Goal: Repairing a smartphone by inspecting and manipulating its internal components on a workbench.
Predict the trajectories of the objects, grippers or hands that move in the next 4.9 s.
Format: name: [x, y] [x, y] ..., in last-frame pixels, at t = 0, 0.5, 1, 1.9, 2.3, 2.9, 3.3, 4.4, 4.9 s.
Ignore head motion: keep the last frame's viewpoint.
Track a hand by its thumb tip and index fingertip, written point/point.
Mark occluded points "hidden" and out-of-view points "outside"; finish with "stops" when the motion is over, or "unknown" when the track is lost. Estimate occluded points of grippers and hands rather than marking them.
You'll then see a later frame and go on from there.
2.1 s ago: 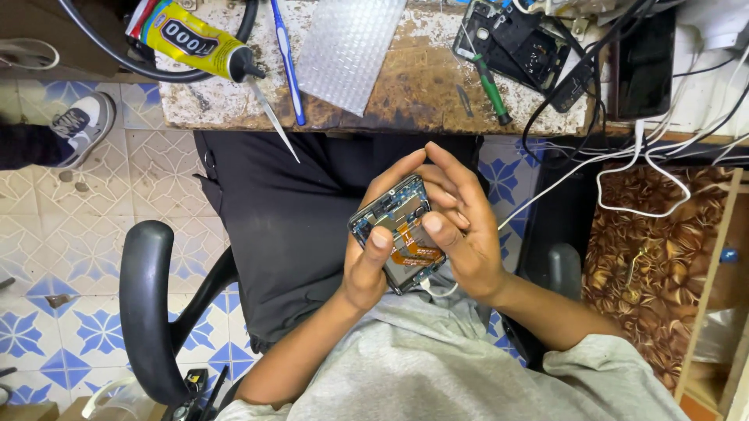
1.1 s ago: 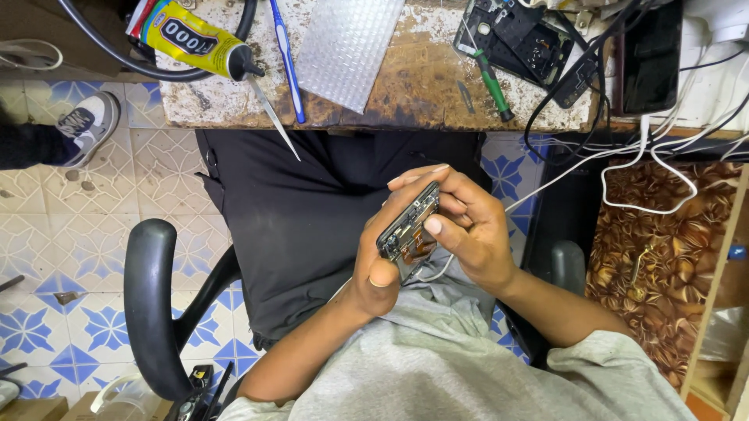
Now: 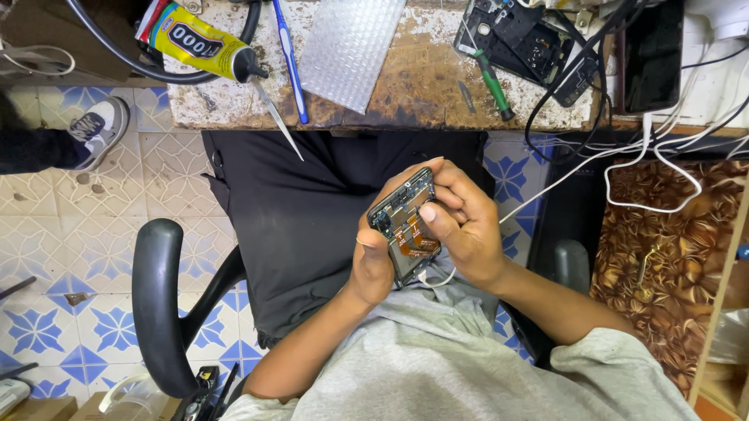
opened smartphone with orange flex cables: [408, 226] [355, 199] [334, 196] [319, 193] [322, 194] [343, 198] [352, 186] [369, 156] [376, 151]
left hand: [350, 237]/[429, 164] [285, 193]/[352, 131] [255, 185]/[313, 129] [237, 188]/[278, 139] [242, 189]/[276, 144] [263, 177]/[296, 145] [280, 176]/[308, 140] [316, 164]/[321, 128] [365, 169]/[322, 127]
right hand: [420, 206]/[412, 181] [406, 213]/[405, 165] [360, 285]/[357, 205] [376, 255]/[377, 190] [377, 249]/[377, 199] [371, 253]/[368, 192] [392, 219]/[369, 184] [434, 170]/[411, 149] [441, 170]/[419, 149]

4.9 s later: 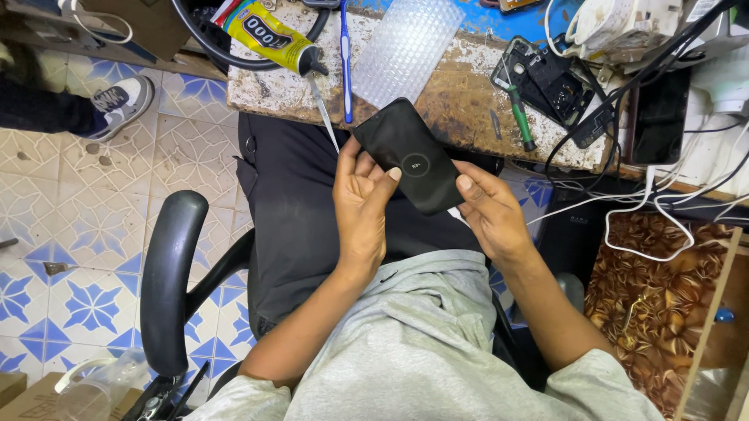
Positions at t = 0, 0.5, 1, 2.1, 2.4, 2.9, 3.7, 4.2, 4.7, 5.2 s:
opened smartphone with orange flex cables: [410, 157] [409, 158] [408, 159] [409, 159] [408, 160] [409, 160] [408, 159] [408, 160] [406, 161] [404, 179]
left hand: [399, 170]/[366, 126] [399, 170]/[365, 129] [401, 170]/[366, 129] [389, 184]/[371, 137] [392, 176]/[373, 137] [400, 168]/[376, 135] [397, 171]/[374, 135] [391, 184]/[375, 138] [387, 176]/[373, 142] [385, 177]/[375, 120]
right hand: [465, 184]/[447, 163] [460, 181]/[441, 161] [460, 182]/[441, 162] [461, 182]/[442, 163] [459, 183]/[441, 162] [461, 183]/[442, 161] [462, 185]/[444, 165] [460, 186]/[443, 165] [458, 186]/[441, 166] [435, 216]/[417, 177]

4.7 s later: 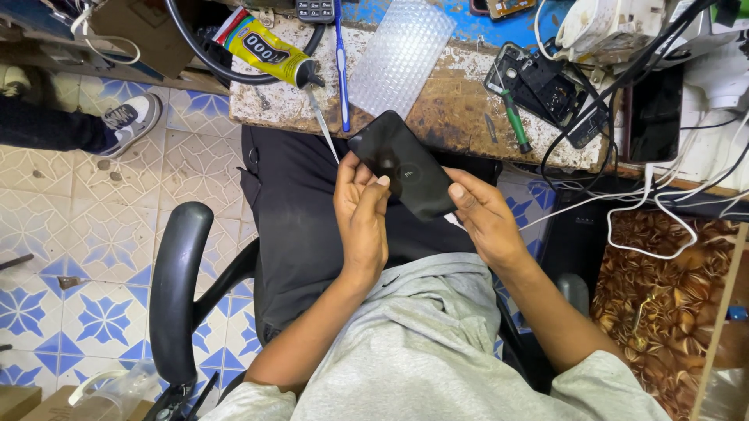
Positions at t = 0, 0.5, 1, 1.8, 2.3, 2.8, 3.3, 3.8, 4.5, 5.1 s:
opened smartphone with orange flex cables: [403, 166] [399, 183] [381, 193] [370, 186] [384, 205] [377, 224] [373, 228] [394, 231] [416, 235] [416, 236]
metal tweezers: [323, 125] [323, 125] [323, 125] [323, 125] [323, 125] [340, 124] [357, 122] [495, 168] [474, 226] [471, 223]
left hand: [384, 181]/[370, 148] [379, 181]/[370, 127] [333, 193]/[380, 124] [309, 179]/[375, 122] [322, 199]/[394, 137] [317, 211]/[383, 151] [303, 207]/[409, 177] [334, 213]/[418, 156] [364, 198]/[445, 163] [368, 195]/[446, 163]
right hand: [455, 189]/[437, 170] [430, 218]/[411, 181] [388, 249]/[394, 206] [483, 148]/[480, 129] [415, 133]/[411, 120] [309, 129]/[328, 111] [380, 143]/[378, 138] [483, 190]/[476, 152] [427, 241]/[432, 227] [423, 238]/[425, 228]

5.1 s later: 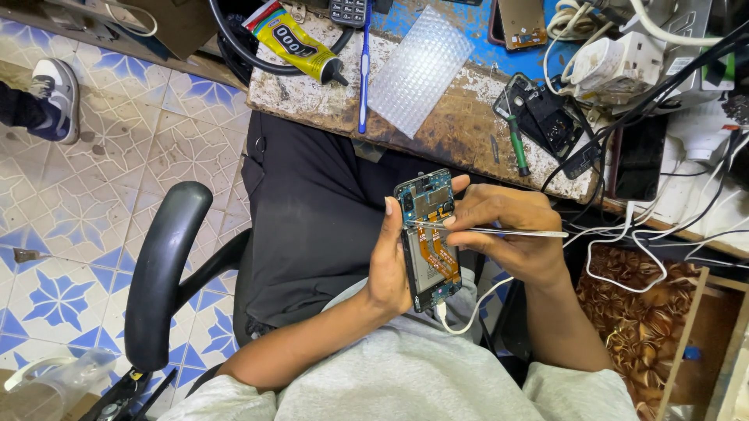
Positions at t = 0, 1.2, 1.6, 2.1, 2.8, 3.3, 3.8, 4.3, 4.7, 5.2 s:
opened smartphone with orange flex cables: [428, 240] [429, 240] [428, 241] [429, 240] [426, 239] [426, 239] [427, 238] [427, 238] [411, 219] [411, 215]
metal tweezers: [489, 230] [489, 228] [488, 229] [488, 228] [488, 225] [486, 224] [487, 224] [504, 220] [514, 175] [444, 214]
left hand: [389, 194]/[463, 174] [390, 196]/[463, 177] [388, 195]/[461, 177] [390, 197]/[461, 177] [393, 200]/[456, 181] [392, 199]/[455, 180] [392, 198]/[454, 179] [388, 197]/[459, 180] [391, 187]/[420, 162] [404, 182]/[389, 164]
right hand: [442, 239]/[445, 230] [444, 235]/[447, 228] [444, 233]/[443, 228] [445, 234]/[446, 230] [444, 235]/[443, 227] [444, 235]/[443, 227] [444, 235]/[443, 227] [460, 233]/[463, 221] [496, 190]/[476, 192] [423, 224]/[414, 211]

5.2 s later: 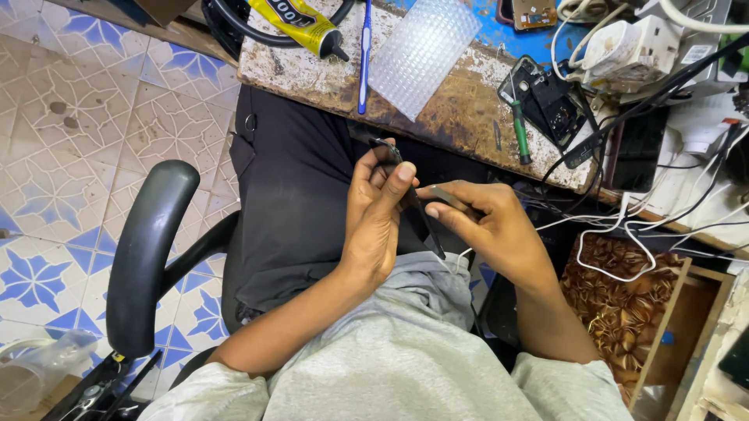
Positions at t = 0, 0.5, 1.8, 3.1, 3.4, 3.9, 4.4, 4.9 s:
opened smartphone with orange flex cables: [414, 201] [406, 185] [417, 177] [381, 188] [381, 183] [392, 188] [400, 194] [404, 191]
metal tweezers: [453, 201] [461, 187] [474, 161] [468, 101] stops
left hand: [408, 166]/[391, 147] [394, 156]/[390, 141] [382, 161]/[388, 145] [321, 162]/[387, 123] [311, 163]/[389, 117] [331, 162]/[404, 116] [341, 165]/[414, 125] [351, 158]/[420, 125]
right hand: [427, 211]/[419, 197] [437, 199]/[429, 189] [450, 176]/[439, 170] [464, 124]/[465, 95] [521, 124]/[528, 110] [558, 159]/[565, 149] [581, 140]/[585, 128] [560, 123]/[561, 108]

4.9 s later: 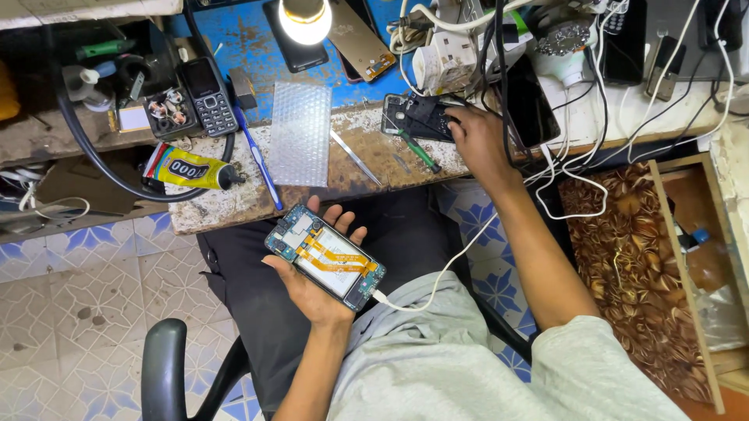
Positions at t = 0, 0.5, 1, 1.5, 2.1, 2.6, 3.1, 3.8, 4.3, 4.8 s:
black phone midframe: [438, 119] [438, 119] [438, 119] [443, 119] [446, 124] [441, 120] [371, 184] [361, 211] [362, 211] [360, 276]
right hand: [449, 123]/[442, 112] [453, 118]/[452, 111] [465, 111]/[460, 107] [446, 139]/[478, 101] [449, 151]/[477, 117] [485, 143]/[429, 152] [420, 175]/[362, 228] [404, 194]/[359, 252] [408, 192]/[363, 250] [389, 234]/[358, 214]

